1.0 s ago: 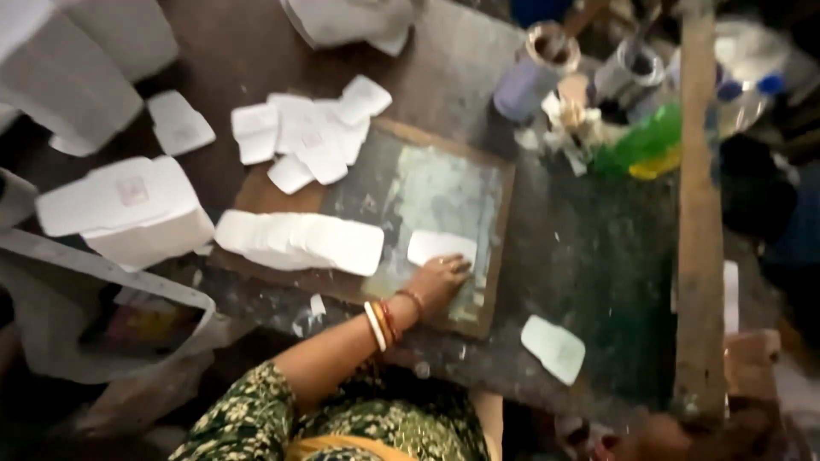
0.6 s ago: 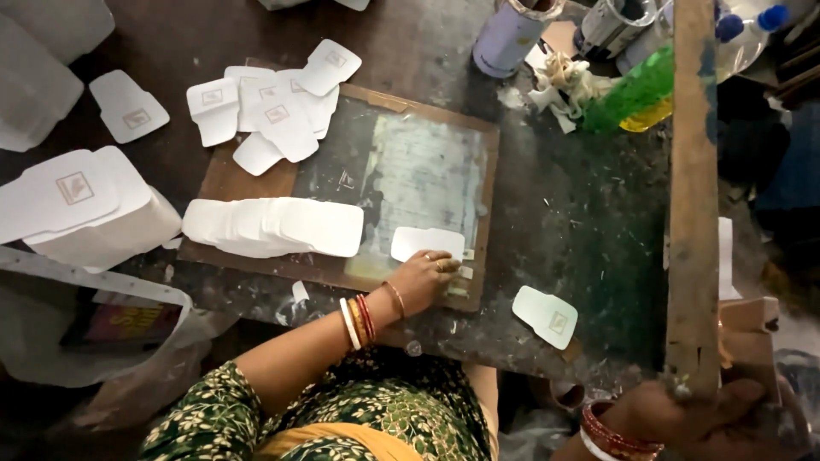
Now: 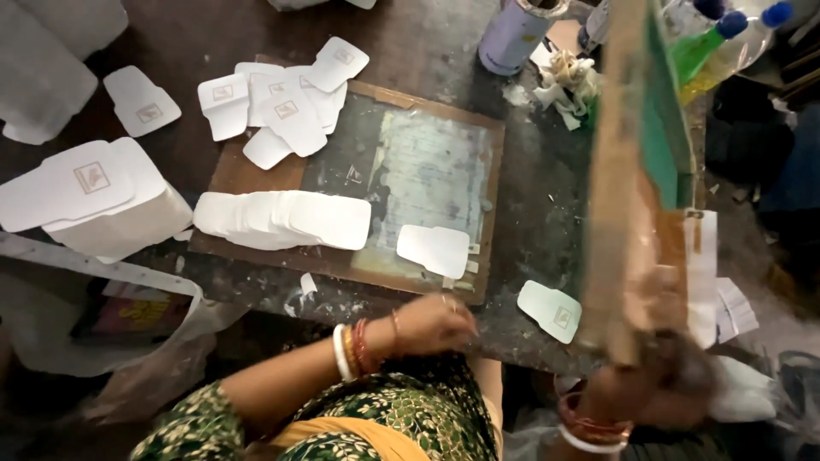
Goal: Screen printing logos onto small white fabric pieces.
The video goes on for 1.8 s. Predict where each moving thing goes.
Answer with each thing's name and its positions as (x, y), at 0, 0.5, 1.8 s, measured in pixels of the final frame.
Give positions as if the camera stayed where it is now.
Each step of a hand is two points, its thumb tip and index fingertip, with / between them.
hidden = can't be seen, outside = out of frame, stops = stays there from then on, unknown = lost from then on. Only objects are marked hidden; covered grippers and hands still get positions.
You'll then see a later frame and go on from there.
wooden screen printing frame with green mesh: (641, 192) (553, 218) (615, 181)
small wooden squeegee: (669, 327) (519, 267) (650, 349)
left hand: (460, 328)/(470, 327) (422, 311)/(395, 307) (426, 252)/(423, 228)
right hand: (667, 342)/(680, 334) (505, 264)/(511, 260) (631, 329)/(646, 334)

